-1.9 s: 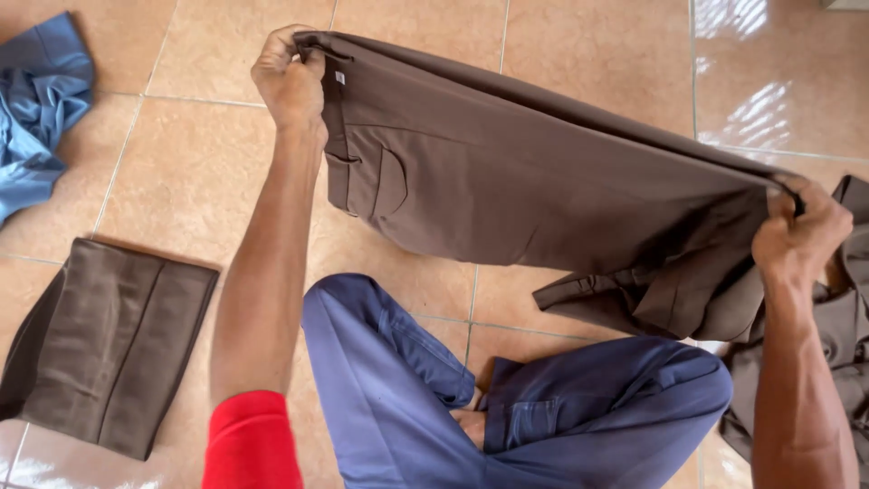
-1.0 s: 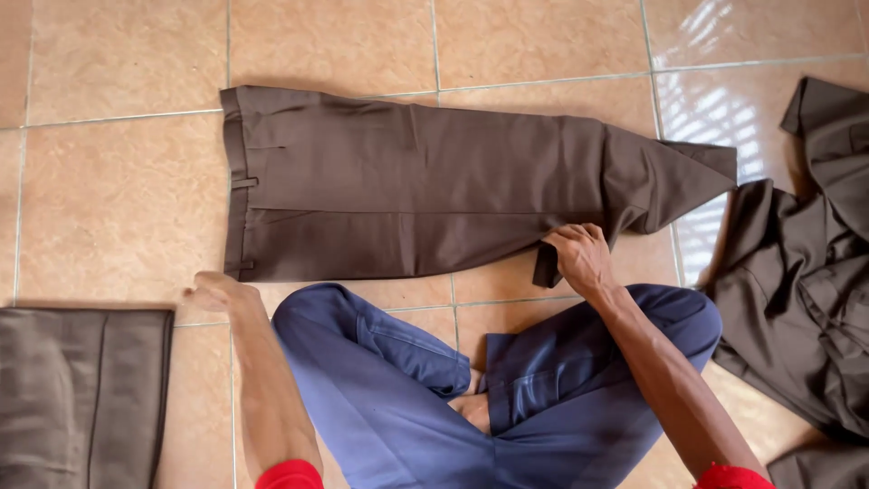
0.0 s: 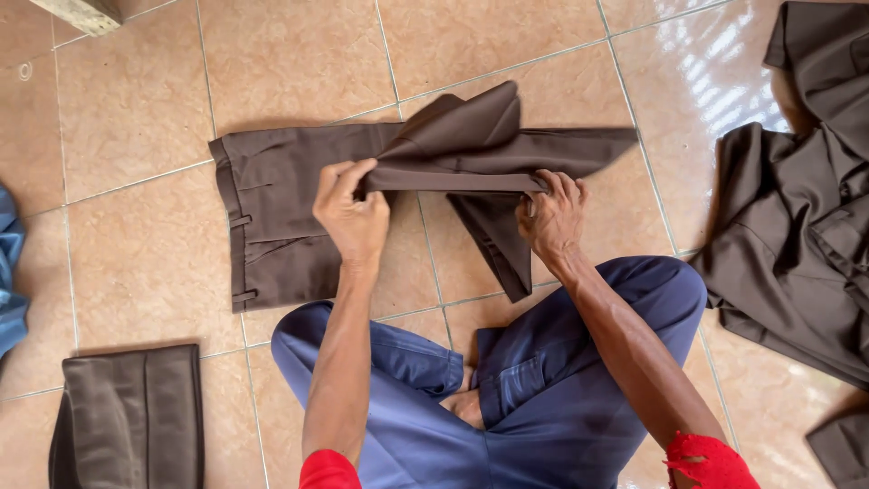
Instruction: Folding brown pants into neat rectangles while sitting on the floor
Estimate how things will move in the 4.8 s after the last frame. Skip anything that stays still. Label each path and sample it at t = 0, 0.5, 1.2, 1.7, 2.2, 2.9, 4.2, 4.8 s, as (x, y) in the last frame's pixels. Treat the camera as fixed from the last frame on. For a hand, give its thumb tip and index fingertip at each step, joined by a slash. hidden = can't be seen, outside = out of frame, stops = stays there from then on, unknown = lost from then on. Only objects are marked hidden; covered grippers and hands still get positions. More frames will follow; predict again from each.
brown long pants: (414, 183) (354, 211) (331, 230) (333, 240) (362, 237) (314, 215) (398, 191) (400, 194)
left hand: (369, 198)/(378, 162) (263, 214)/(264, 177) (269, 305)/(265, 280) (279, 302)/(279, 278) (283, 301)/(280, 279) (239, 249)/(239, 225) (340, 263)/(348, 256) (367, 266)/(366, 239)
right hand: (527, 202)/(530, 202) (502, 299)/(506, 285) (413, 280)/(414, 245) (471, 170)/(459, 146) (543, 317)/(528, 329) (620, 152)/(592, 130) (614, 192)/(612, 186) (569, 174)/(585, 174)

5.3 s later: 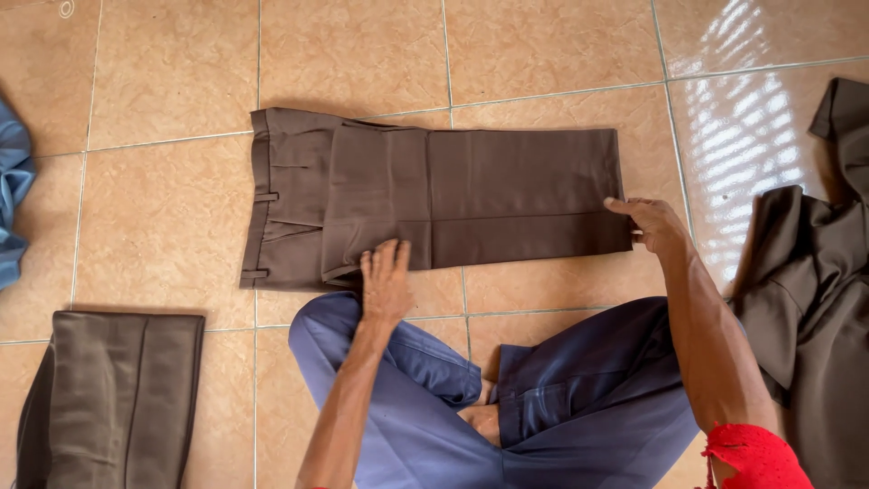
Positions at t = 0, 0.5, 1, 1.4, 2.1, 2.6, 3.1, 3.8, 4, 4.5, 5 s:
brown long pants: (428, 197) (437, 199) (426, 193) (332, 195) (359, 206) (434, 202) (446, 207) (441, 205) (445, 201) (440, 196) (379, 187)
left hand: (407, 277)/(405, 243) (462, 266)/(448, 239) (479, 277)/(454, 250) (469, 267)/(464, 264) (471, 271)/(469, 263) (463, 290)/(457, 282) (387, 260)/(373, 255) (357, 257)/(326, 236) (443, 268)/(430, 238) (484, 282)/(460, 252) (475, 267)/(477, 268)
right hand: (606, 205)/(622, 206) (640, 190)/(643, 186) (611, 132)/(595, 97) (309, 160)/(331, 108) (466, 212)/(477, 210) (622, 222)/(633, 221) (625, 222)/(643, 224) (621, 222)/(633, 225) (618, 223)/(630, 228) (600, 139)/(600, 133) (290, 202)/(317, 173)

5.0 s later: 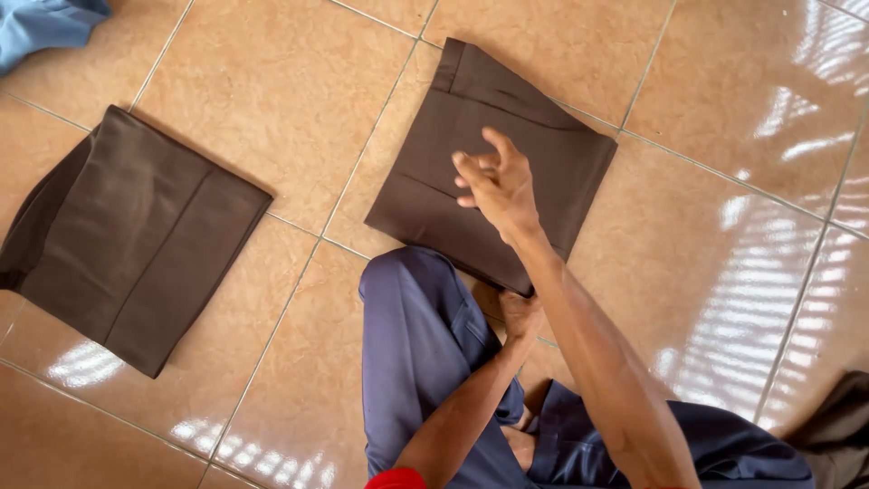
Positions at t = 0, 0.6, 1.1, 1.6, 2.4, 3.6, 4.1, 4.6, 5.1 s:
brown long pants: (489, 166) (504, 182) (524, 226) (557, 242) (572, 241) (567, 239) (561, 235) (583, 248) (572, 272)
left hand: (542, 293)/(542, 296) (568, 290)/(547, 287) (568, 319)/(536, 322) (536, 327)/(522, 335) (596, 329)/(594, 296) (595, 322)/(595, 287) (472, 236)/(441, 209) (515, 276)/(474, 254) (525, 323)/(510, 309)
right hand: (462, 158)/(491, 138) (591, 256)/(597, 258) (610, 297)/(605, 296) (605, 305)/(614, 305) (618, 263)/(651, 250) (625, 273)/(654, 259) (588, 320)/(603, 321) (634, 335)/(636, 337) (652, 334)/(648, 334)

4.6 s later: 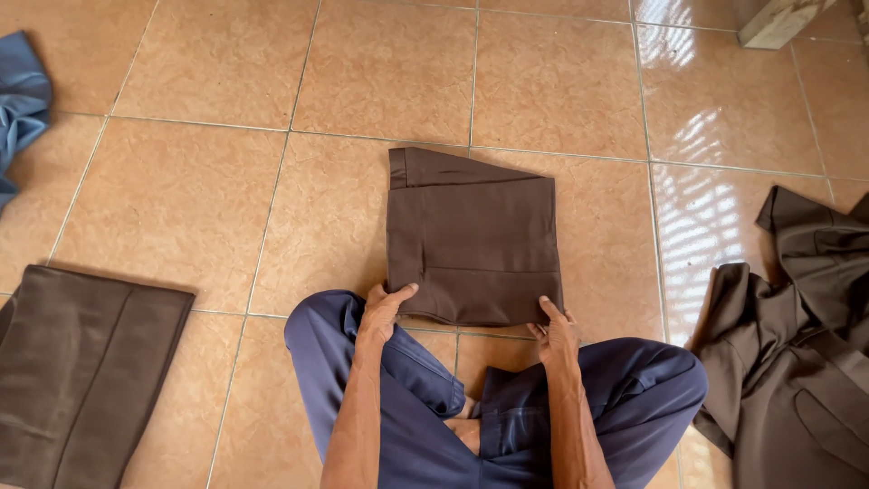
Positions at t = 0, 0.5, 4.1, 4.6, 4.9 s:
brown long pants: (472, 242) (463, 266) hidden hidden hidden
brown pants with red inner label: hidden hidden outside (847, 362) (755, 333)
left hand: (422, 283)/(392, 281) (433, 315)/(426, 312) unknown
right hand: (543, 298)/(552, 301) (563, 293)/(566, 297) outside (711, 330)/(736, 337) (717, 303)/(716, 299)

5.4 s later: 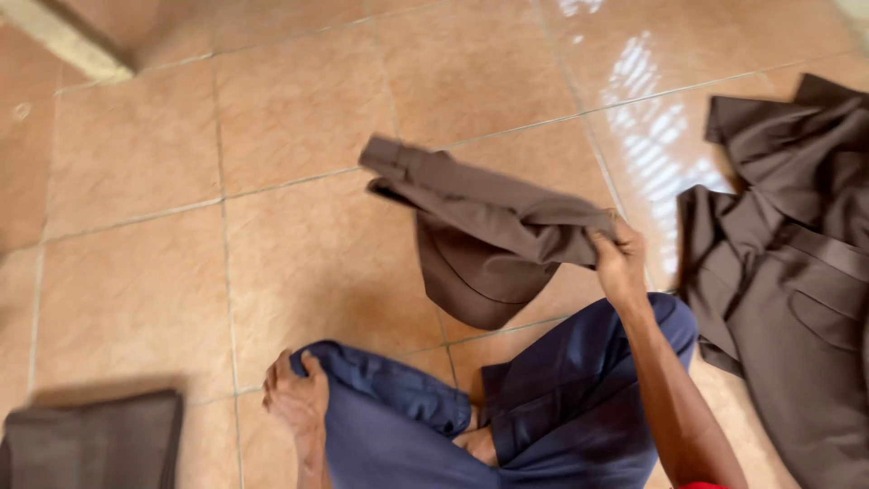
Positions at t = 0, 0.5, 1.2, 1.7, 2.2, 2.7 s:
brown pants with red inner label: (486, 228) (459, 260) (471, 281) (507, 279) (500, 275) (497, 284)
left hand: (304, 359)/(290, 352) (404, 293)/(379, 287) (531, 336)/(545, 337) (525, 365)/(508, 337) (411, 256)/(383, 246) (459, 304)/(416, 270)
right hand: (591, 231)/(582, 223) (542, 249)/(536, 253) (593, 276)/(576, 228) (548, 242)/(555, 220) (597, 213)/(593, 220) (573, 233)/(550, 214)

